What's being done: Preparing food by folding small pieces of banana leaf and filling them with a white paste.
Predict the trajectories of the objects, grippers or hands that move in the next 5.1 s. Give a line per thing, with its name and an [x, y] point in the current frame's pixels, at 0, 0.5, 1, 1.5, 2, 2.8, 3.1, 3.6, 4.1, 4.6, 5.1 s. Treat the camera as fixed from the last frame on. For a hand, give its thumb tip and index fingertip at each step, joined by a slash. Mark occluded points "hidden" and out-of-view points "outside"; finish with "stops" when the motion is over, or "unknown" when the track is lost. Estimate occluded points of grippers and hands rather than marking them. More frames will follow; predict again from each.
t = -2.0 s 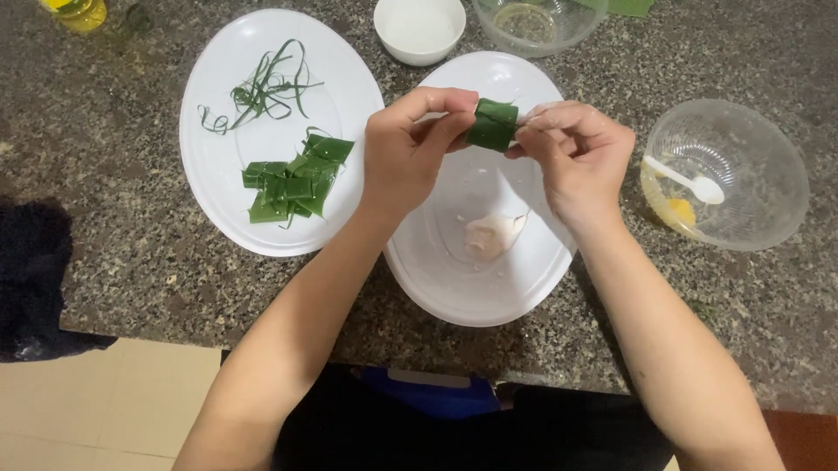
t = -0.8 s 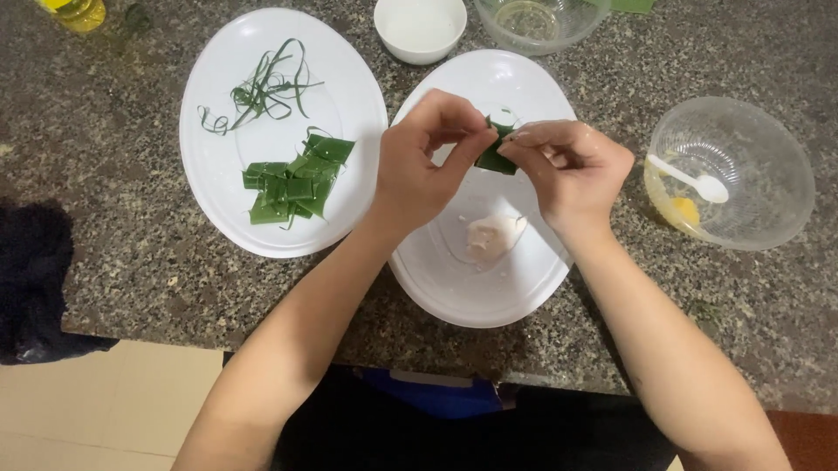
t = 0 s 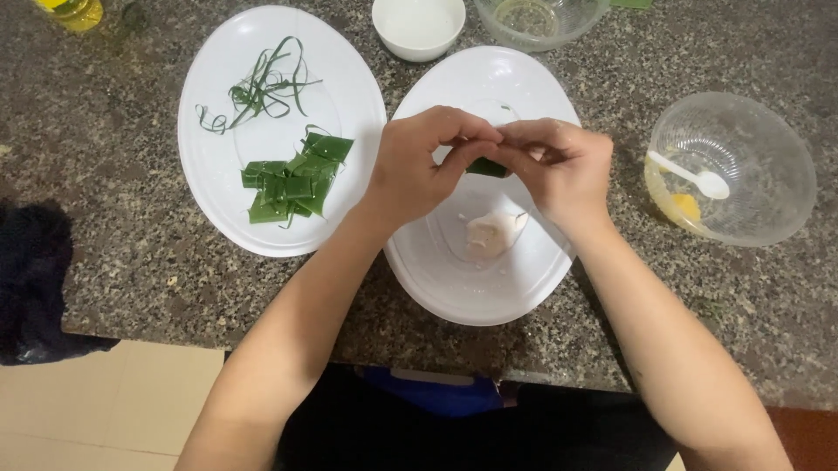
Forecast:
small folded banana leaf packet: [488, 161] [482, 159] [491, 155] [493, 155] [493, 161] [488, 159] [489, 147] [490, 146] [512, 133] [495, 123] [481, 114]
left hand: [487, 140]/[497, 136] [481, 128]/[485, 129] [487, 139]/[499, 124] [485, 137]/[496, 136] [492, 158]/[497, 145] [481, 137]/[491, 137] [478, 127]/[485, 134] [475, 128]/[480, 136] [500, 158]/[501, 120] [485, 126]/[482, 106] [469, 110]/[459, 82]
right hand: [493, 147]/[503, 124] [495, 148]/[502, 137] [499, 136]/[505, 127] [497, 135]/[503, 127] [502, 142]/[510, 131] [504, 141]/[512, 132] [513, 137]/[520, 129] [514, 136]/[521, 129] [536, 119]/[542, 117] [595, 161]/[553, 125] unknown

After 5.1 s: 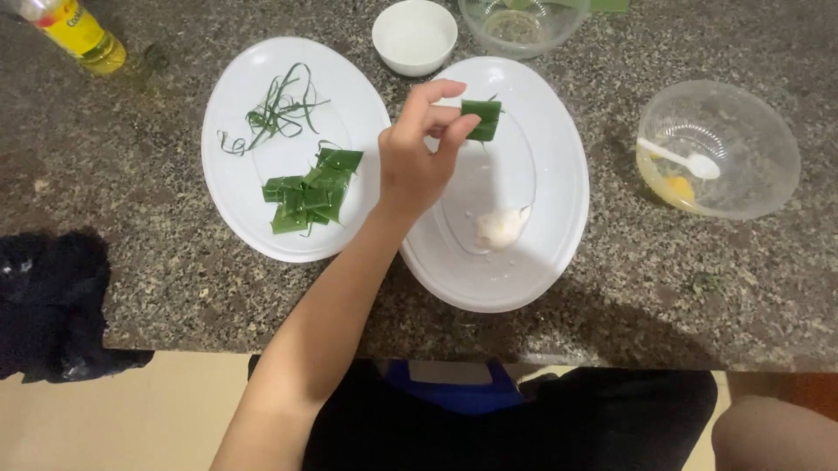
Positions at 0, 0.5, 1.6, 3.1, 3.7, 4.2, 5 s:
small folded banana leaf packet: [479, 120] [469, 99] [481, 143] [472, 153] [424, 131] [296, 166] [301, 168]
left hand: [469, 118]/[458, 94] [453, 107]/[444, 82] [470, 138]/[481, 126] [456, 151]/[464, 146] [425, 137]/[429, 126] [286, 168]/[298, 156] [288, 142]/[322, 134]

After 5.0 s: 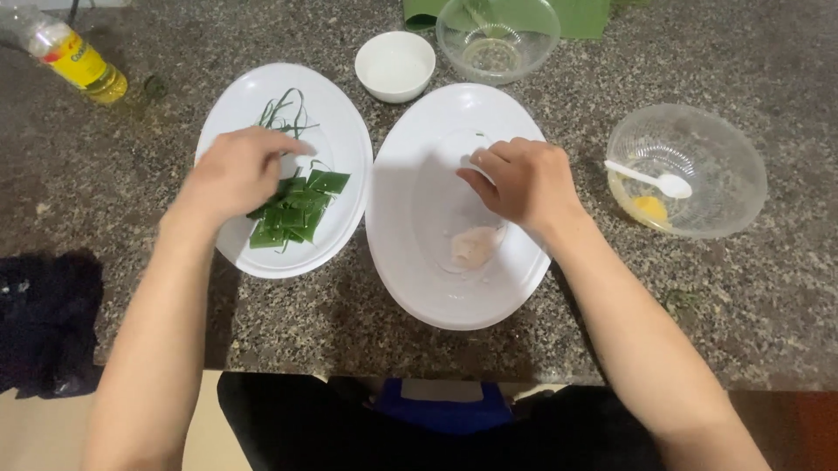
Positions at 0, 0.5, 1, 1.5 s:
left hand: [276, 163]/[309, 155] [245, 147]/[248, 131] [245, 138]/[250, 117] [468, 171]/[475, 126]
right hand: [471, 170]/[480, 164] [470, 169]/[480, 164] [490, 151]/[482, 149] [503, 157]/[483, 103]

